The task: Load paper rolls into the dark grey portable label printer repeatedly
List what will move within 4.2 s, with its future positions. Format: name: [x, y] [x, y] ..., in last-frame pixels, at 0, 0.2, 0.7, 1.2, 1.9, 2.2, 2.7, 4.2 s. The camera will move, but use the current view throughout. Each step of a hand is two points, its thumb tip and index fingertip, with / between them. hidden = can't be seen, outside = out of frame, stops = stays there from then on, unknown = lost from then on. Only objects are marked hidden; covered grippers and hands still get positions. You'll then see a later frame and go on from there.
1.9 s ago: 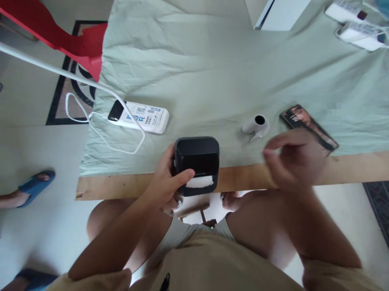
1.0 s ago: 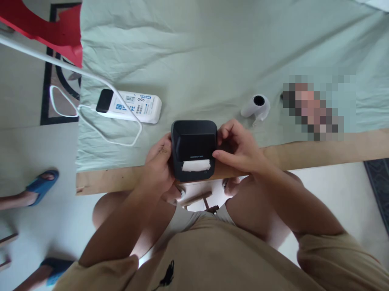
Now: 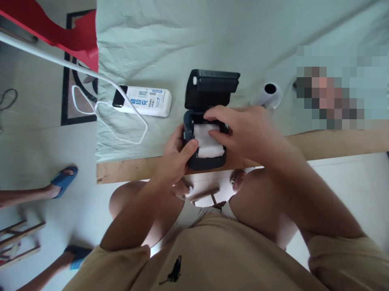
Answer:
white paper roll with narrow core: [207, 136] [209, 136] [243, 124] [235, 118] stops
white paper roll with wide black core: [267, 95] [267, 95] [267, 95] [267, 95] [234, 125] [211, 122] [203, 129] hidden
left hand: [197, 138]/[195, 124] [198, 138]/[196, 125] [200, 133]/[194, 125] [201, 133]/[193, 125] [199, 134]/[193, 124] [196, 138]/[193, 124] [198, 135]/[193, 124] [189, 133]/[197, 115]
right hand: [214, 130]/[205, 121] [216, 139]/[205, 123] [232, 129]/[232, 122] [265, 102]/[275, 76] [237, 128]/[236, 111] [218, 131]/[211, 128] [214, 129]/[208, 135] [212, 134]/[212, 110]

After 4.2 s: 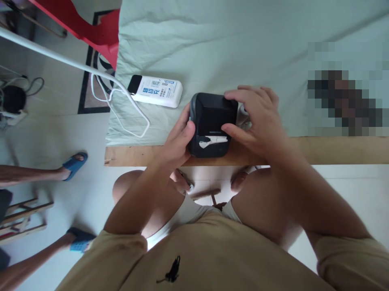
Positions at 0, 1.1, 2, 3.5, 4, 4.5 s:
white paper roll with narrow core: [243, 113] [243, 113] [243, 113] [208, 118] [212, 124] hidden
white paper roll with wide black core: hidden [209, 121] [298, 85] [281, 98] stops
left hand: [196, 118]/[205, 105] [184, 107]/[194, 118] [183, 103]/[195, 113] [205, 125]/[201, 116] [211, 135]/[197, 109] [211, 137]/[196, 111]
right hand: [218, 125]/[221, 101] [247, 89]/[234, 98] [271, 94]/[275, 84] [217, 117]/[211, 123] [238, 127]/[235, 123] [233, 123]/[233, 94]

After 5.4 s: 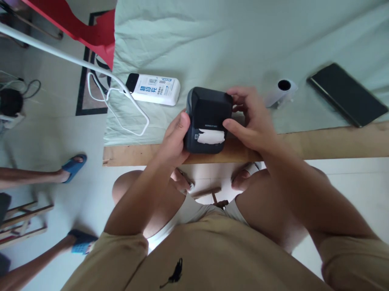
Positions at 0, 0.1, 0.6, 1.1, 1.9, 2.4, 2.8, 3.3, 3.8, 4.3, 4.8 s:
white paper roll with narrow core: hidden hidden hidden [209, 122] [210, 117] [255, 95] [246, 103] stops
white paper roll with wide black core: [280, 91] [280, 91] [280, 91] [280, 91] [280, 91] [280, 91] [281, 90] [282, 88] [213, 104] [205, 115] [204, 121]
left hand: [184, 107]/[199, 111] [179, 105]/[196, 113] [179, 105]/[191, 118] [190, 107]/[199, 117] [199, 118]/[202, 114] [198, 118]/[199, 113] [199, 117]/[198, 114] [199, 118]/[197, 113] [201, 118]/[196, 111] [200, 119]/[197, 115] [207, 128]/[193, 108]
right hand: [221, 123]/[224, 95] [221, 125]/[223, 95] [219, 135]/[223, 103] [220, 104]/[220, 103] [217, 122]/[209, 112] [237, 105]/[242, 97] [248, 108]/[252, 80] [273, 97]/[277, 63] [223, 112]/[208, 110] [217, 121]/[205, 126] [211, 139]/[211, 132]

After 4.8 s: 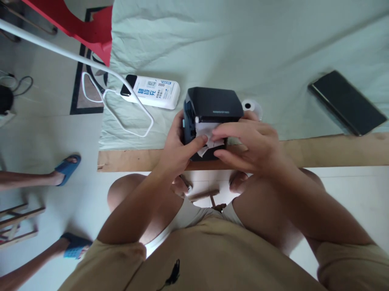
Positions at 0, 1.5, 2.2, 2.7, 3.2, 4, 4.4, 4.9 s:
dark grey portable label printer: [210, 121] [207, 130] [206, 123] stops
white paper roll with narrow core: [250, 108] [250, 108] [250, 108] [250, 108] [250, 108] [270, 95] [212, 120] [210, 126]
white paper roll with wide black core: [207, 132] hidden [207, 126] [233, 101] [299, 76] [286, 87] [278, 94] [278, 94]
left hand: [208, 136]/[194, 114] [183, 112]/[189, 123] [180, 110]/[193, 118] [197, 122]/[197, 116] [200, 124]/[197, 118] [202, 125]/[197, 116] [201, 128]/[197, 117] [209, 139]/[195, 111]
right hand: [213, 149]/[213, 143] [220, 136]/[219, 119] [220, 116]/[216, 116] [234, 111]/[229, 97] [276, 91]/[276, 73] [249, 111]/[261, 82] [219, 121]/[213, 124] [218, 150]/[215, 140]

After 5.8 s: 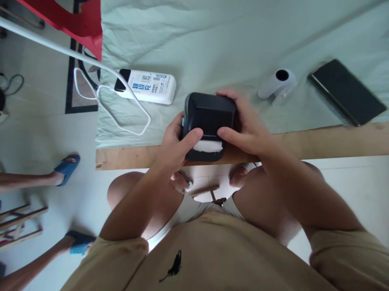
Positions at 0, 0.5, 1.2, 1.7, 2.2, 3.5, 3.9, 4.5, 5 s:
white paper roll with narrow core: hidden hidden hidden hidden [209, 127] [260, 87] [242, 99] stops
white paper roll with wide black core: [276, 83] [276, 83] [276, 83] [276, 83] [276, 83] [276, 83] [276, 83] [291, 68] [205, 112]
left hand: [198, 125]/[199, 115] [200, 123]/[199, 113] [178, 106]/[193, 115] [182, 108]/[191, 118] [182, 109]/[191, 116] [198, 118]/[194, 112] stops
right hand: [213, 133]/[211, 95] [212, 131]/[211, 95] [215, 125]/[215, 93] [213, 139]/[216, 94] unknown

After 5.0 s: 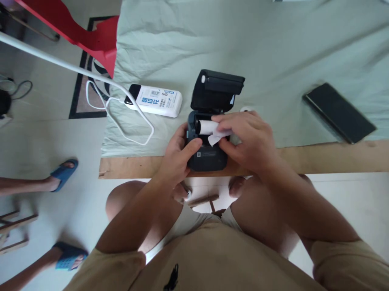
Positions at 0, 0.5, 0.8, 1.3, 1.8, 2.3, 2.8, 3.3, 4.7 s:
white paper roll with wide black core: [210, 128] [208, 136] [210, 137] hidden hidden hidden hidden [210, 137] [275, 100]
left hand: [204, 135]/[198, 125] [207, 144]/[199, 124] [210, 148]/[198, 123] [205, 144]/[199, 127] [207, 133]/[205, 130] [191, 132]/[204, 124] [179, 121]/[189, 134] [186, 123]/[192, 130] [182, 120]/[193, 127]
right hand: [224, 134]/[216, 134] [207, 161]/[208, 155] [238, 122]/[249, 85] [218, 139]/[245, 149] [216, 137]/[241, 145] [218, 137]/[239, 146] [214, 153]/[241, 147] [243, 105]/[256, 114] [263, 112]/[273, 91]

